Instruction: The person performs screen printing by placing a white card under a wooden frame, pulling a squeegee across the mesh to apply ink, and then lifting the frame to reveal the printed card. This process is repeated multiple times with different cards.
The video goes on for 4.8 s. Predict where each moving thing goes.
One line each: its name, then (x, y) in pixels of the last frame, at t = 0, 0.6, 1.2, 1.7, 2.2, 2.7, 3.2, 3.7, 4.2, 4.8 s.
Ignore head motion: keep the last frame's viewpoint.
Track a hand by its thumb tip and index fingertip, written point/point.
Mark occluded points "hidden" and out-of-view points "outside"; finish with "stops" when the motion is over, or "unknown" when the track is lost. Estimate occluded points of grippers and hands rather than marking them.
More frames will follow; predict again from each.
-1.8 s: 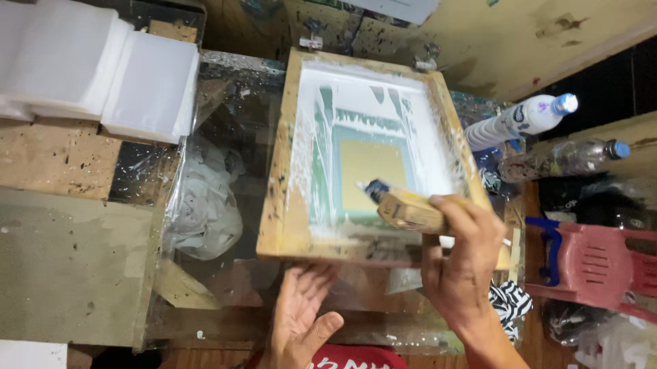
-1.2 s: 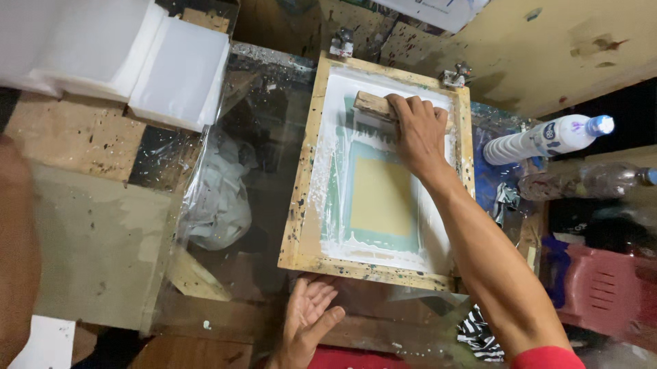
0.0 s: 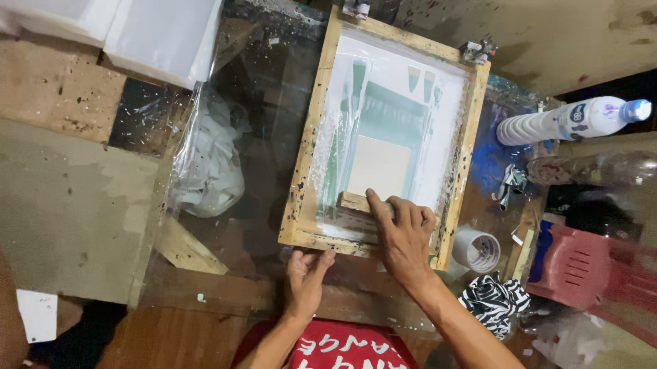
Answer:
wooden screen printing frame: (388, 138) (387, 142) (436, 120) (489, 42) (488, 46) (506, 53) (491, 101) (410, 136) (398, 140) (393, 140)
wooden-handled squeegee: (378, 207) (391, 114) (541, 183) outside outside outside (637, 125) (451, 217) (403, 178) (387, 213)
clear plastic sheet with white print: hidden hidden hidden (379, 174) (381, 174) (334, 162) (121, 210) (121, 210) (121, 210) hidden
left hand: (329, 254)/(322, 255) (332, 255)/(323, 249) (378, 248)/(381, 229) (366, 124)/(365, 110) (366, 124)/(362, 122) (283, 121)/(288, 102) (47, 196)/outside (346, 285)/(324, 262) (340, 284)/(316, 267) (342, 281)/(322, 269)
right hand: (389, 223)/(372, 193) (398, 136)/(389, 98) (548, 201)/(590, 169) outside outside outside (637, 144)/outside (468, 241)/(478, 201) (409, 185)/(405, 153) (404, 219)/(391, 189)

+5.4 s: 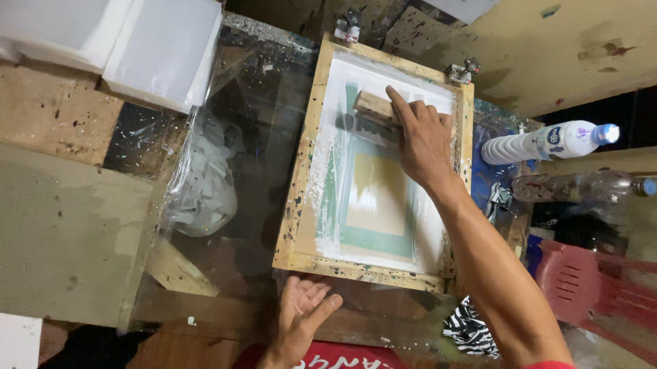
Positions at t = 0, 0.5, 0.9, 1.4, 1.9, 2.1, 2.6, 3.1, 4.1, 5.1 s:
wooden screen printing frame: (382, 166) (382, 162) (376, 158) (375, 159) (377, 161) (376, 163) (375, 159) (378, 159) (450, 98) (483, 97)
wooden-handled squeegee: (390, 113) (367, 248) (377, 224) (364, 225) (378, 150) (380, 128) (366, 226) (380, 149) outside outside
clear plastic sheet with white print: (439, 228) (439, 228) (439, 228) (439, 228) (439, 228) (439, 228) (439, 228) (439, 228) (439, 228) (392, 194)
left hand: (335, 300)/(309, 291) (331, 292)/(310, 289) (323, 272)/(316, 271) (322, 271)/(315, 273) (324, 273)/(320, 267) (323, 274)/(314, 269) (322, 272)/(317, 266) (325, 273)/(313, 278) (367, 152)/(365, 141) (359, 146)/(359, 137)
right hand: (402, 128)/(391, 89) (385, 260)/(369, 226) (390, 244)/(379, 206) (380, 241)/(364, 208) (384, 172)/(378, 135) (390, 156)/(381, 113) (381, 243)/(366, 211) (388, 173)/(381, 134) (640, 126)/(656, 78) outside

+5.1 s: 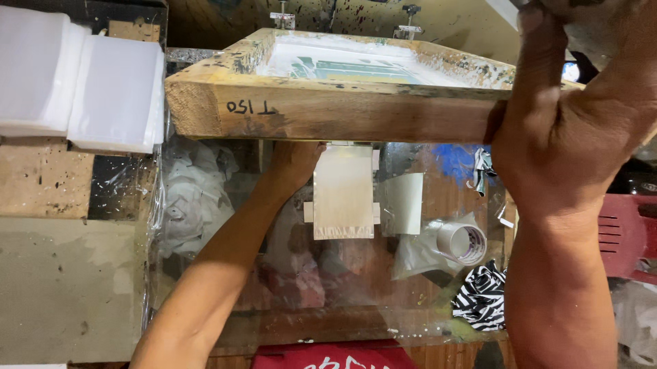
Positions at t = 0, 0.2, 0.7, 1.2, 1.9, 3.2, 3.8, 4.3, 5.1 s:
wooden screen printing frame: (354, 87) (360, 88) (358, 91) (368, 103) (362, 103) (366, 127) (350, 160) (352, 162) (344, 158)
wooden-handled squeegee: (585, 26) (590, 25) (578, 34) (572, 50) (567, 59) (497, 81) (368, 161) (339, 90) (341, 230)
clear plastic sheet with white print: (343, 192) (344, 191) (345, 194) (188, 240) (167, 271) hidden hidden hidden hidden
left hand: (323, 147)/(322, 138) (323, 141)/(323, 139) (324, 154)/(326, 155) (136, 207)/(142, 201) (329, 245)/(324, 191) (330, 245)/(316, 200) (325, 332)/(291, 281) (327, 329)/(292, 284) (313, 285)/(300, 289)
right hand: (549, 8)/outside (547, 11)/outside (542, 17)/(556, 17) (539, 38)/(556, 39) (527, 40)/(553, 39) (496, 98)/(557, 64) (388, 173)/(374, 150) (356, 106)/(340, 85) (360, 243)/(340, 213)

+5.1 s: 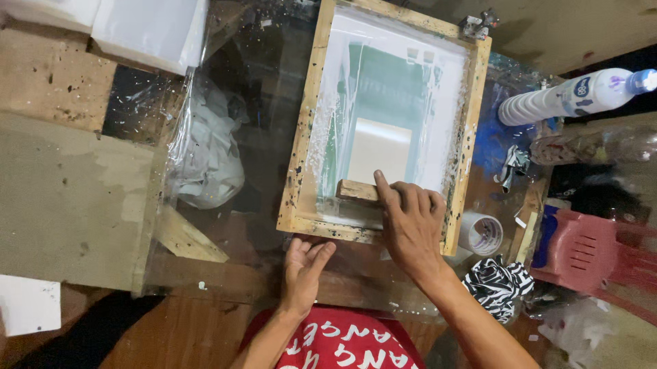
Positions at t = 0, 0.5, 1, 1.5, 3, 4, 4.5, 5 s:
wooden screen printing frame: (386, 123) (386, 124) (386, 124) (384, 122) (475, 23) (473, 27) (486, 31) (496, 32)
wooden-handled squeegee: (375, 195) (374, 164) (393, 80) (373, 191) outside outside outside outside
clear plastic sheet with white print: (394, 161) (394, 161) (394, 161) (394, 161) (394, 161) (394, 161) (389, 156) (318, 162)
left hand: (329, 246)/(314, 248) (327, 239)/(320, 239) (328, 239)/(309, 252) (327, 239)/(317, 239) (368, 104)/(368, 93) (366, 107)/(366, 105) (369, 108)/(365, 109) (260, 125)/(264, 117)
right hand: (390, 212)/(379, 177) (389, 176)/(376, 148) (404, 113)/(395, 65) (391, 207)/(374, 173) outside outside outside outside

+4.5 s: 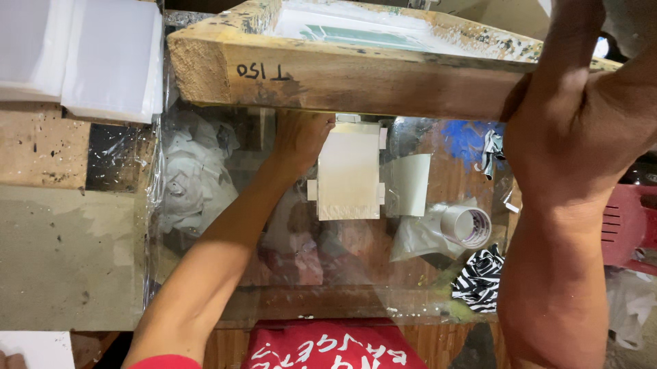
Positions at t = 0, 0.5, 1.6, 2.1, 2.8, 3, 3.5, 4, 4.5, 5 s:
wooden screen printing frame: (370, 59) (372, 61) (380, 71) (378, 77) (375, 114) (355, 132) (351, 135) (357, 147) (357, 141) (351, 144)
wooden-handled squeegee: (621, 23) (621, 16) (608, 20) (587, 44) (467, 148) (409, 201) (369, 214) (350, 31) (353, 86) (348, 93)
clear plastic sheet with white print: (349, 171) (273, 191) (180, 237) hidden hidden hidden hidden hidden hidden hidden
left hand: (332, 124)/(327, 126) (217, 165)/(221, 156) (329, 219)/(326, 180) (329, 218)/(326, 181) (336, 279)/(296, 216) (325, 323)/(289, 258) (320, 305)/(292, 265) (322, 291)/(299, 259) (323, 295)/(294, 259) (319, 294)/(295, 272)
right hand: outside outside (561, 15)/outside (550, 32)/(632, 7) (484, 173)/(519, 138) (432, 217)/(444, 187) (393, 227)/(376, 197) (361, 53)/(352, 26) (373, 98)/(358, 72) (362, 106)/(347, 85)

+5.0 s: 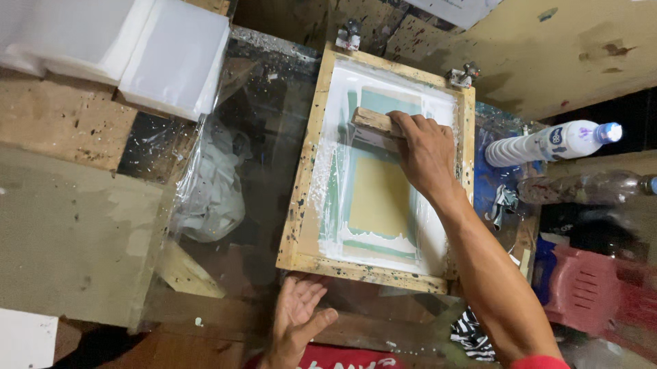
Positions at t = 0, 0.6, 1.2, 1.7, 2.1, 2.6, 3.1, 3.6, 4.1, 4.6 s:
wooden screen printing frame: (382, 172) (379, 170) (377, 163) (375, 168) (374, 165) (377, 166) (377, 165) (393, 163) (450, 99) (468, 98)
wooden-handled squeegee: (390, 126) (376, 237) (365, 230) (371, 174) (377, 171) (367, 217) (379, 141) (443, 221) outside outside
left hand: (330, 313)/(307, 287) (327, 298)/(302, 289) (319, 273)/(311, 268) (319, 274)/(311, 261) (319, 272)/(312, 261) (320, 272)/(313, 263) (322, 275)/(313, 264) (331, 290)/(310, 282) (361, 150)/(361, 141) (363, 144)/(362, 130)
right hand: (401, 140)/(391, 119) (396, 252)/(384, 223) (379, 250)/(366, 217) (380, 192)/(374, 161) (379, 194)/(378, 159) (374, 225)/(367, 202) (387, 163)/(379, 127) (458, 229)/(470, 203) (653, 90)/(636, 105) outside

